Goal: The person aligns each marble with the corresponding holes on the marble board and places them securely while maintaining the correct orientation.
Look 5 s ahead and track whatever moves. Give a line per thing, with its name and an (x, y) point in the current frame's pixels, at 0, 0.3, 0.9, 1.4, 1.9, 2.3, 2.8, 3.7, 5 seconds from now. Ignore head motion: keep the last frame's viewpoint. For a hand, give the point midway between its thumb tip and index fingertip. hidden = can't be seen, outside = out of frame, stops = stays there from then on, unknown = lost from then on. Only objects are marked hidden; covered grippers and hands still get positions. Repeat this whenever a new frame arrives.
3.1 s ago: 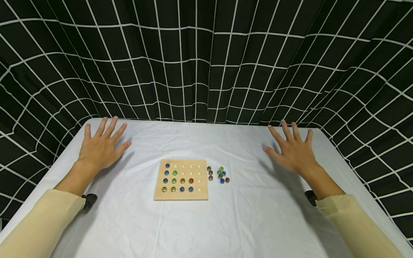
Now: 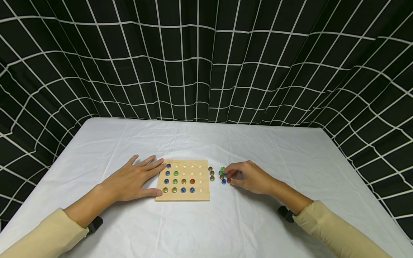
red-amber glass marble: (228, 181) (229, 181) (218, 178) (205, 187) (201, 189) stops
light green glass marble: (223, 169) (223, 169) hidden hidden hidden hidden hidden (223, 169) (210, 171)
right hand: (230, 180) (230, 181) (220, 178) (208, 186) (203, 188) (203, 186) (218, 168) (225, 167) (213, 169)

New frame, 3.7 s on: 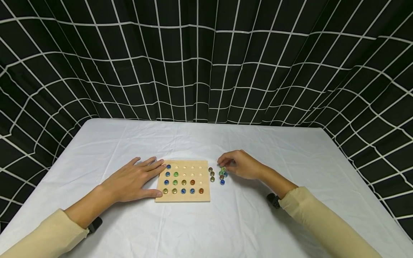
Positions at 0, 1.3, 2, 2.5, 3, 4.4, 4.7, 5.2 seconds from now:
light green glass marble: (223, 170) (210, 171) (201, 181) stops
light blue glass marble: (226, 174) (226, 174) (226, 174) (226, 174) (226, 174) (225, 174) (225, 172) (219, 169)
right hand: (226, 168) (213, 170) (203, 181) (206, 178) (225, 170) (228, 173) (227, 171) (221, 167)

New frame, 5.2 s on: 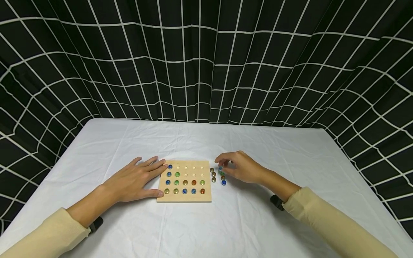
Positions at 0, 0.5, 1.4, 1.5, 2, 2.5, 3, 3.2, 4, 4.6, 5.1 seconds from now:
light blue glass marble: (220, 169) (211, 172) (203, 174) stops
green glass marble: (223, 174) (223, 174) (223, 174) (223, 174) (223, 174) (223, 174) (223, 174) (223, 174) (219, 170) (212, 167) (205, 168)
right hand: (223, 168) (213, 170) (205, 174) (205, 174) (216, 166) (225, 169) (225, 172) (224, 173) (220, 167) (213, 166) (206, 166)

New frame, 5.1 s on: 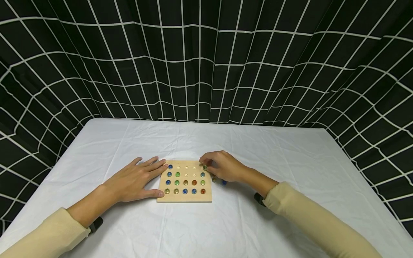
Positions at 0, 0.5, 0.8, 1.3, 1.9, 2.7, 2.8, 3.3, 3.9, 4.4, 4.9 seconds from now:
smoky brown glass marble: (212, 170) (212, 170) (212, 170) (212, 170) (212, 170) (212, 168) (212, 168) (209, 166) (199, 170) (194, 174) (194, 174)
right hand: (207, 166) (203, 166) (204, 165) (213, 163) (214, 168) (214, 168) (214, 167) (210, 164) (200, 168) (196, 173) (198, 169)

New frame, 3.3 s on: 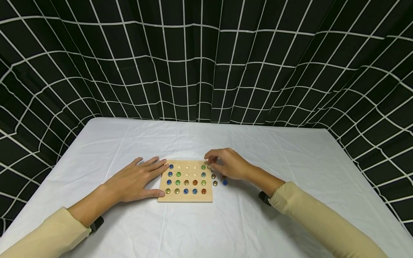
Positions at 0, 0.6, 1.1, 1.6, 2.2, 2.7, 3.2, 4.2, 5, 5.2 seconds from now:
smoky brown glass marble: (210, 166) (199, 170) (195, 174) stops
amber brown glass marble: (224, 178) (224, 178) (224, 178) (224, 178) (224, 178) (224, 178) (225, 177) (220, 173) (207, 164) (203, 164)
right hand: (211, 164) (201, 168) (196, 173) (199, 169) (216, 163) (226, 170) (227, 176) (222, 172) (209, 164) (204, 164)

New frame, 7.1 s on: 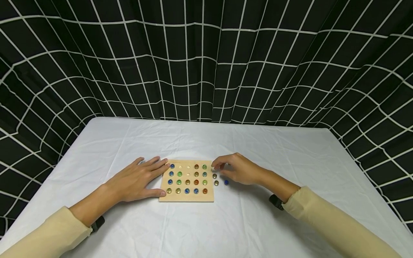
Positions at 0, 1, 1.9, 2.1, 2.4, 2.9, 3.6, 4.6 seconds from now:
deep blue glass marble: (226, 182) (226, 182) (221, 176) (218, 173) (211, 173) (198, 172) (191, 172) (188, 174)
right hand: (220, 171) (228, 181) (223, 176) (220, 174) (213, 173) (200, 172) (191, 172) (200, 165)

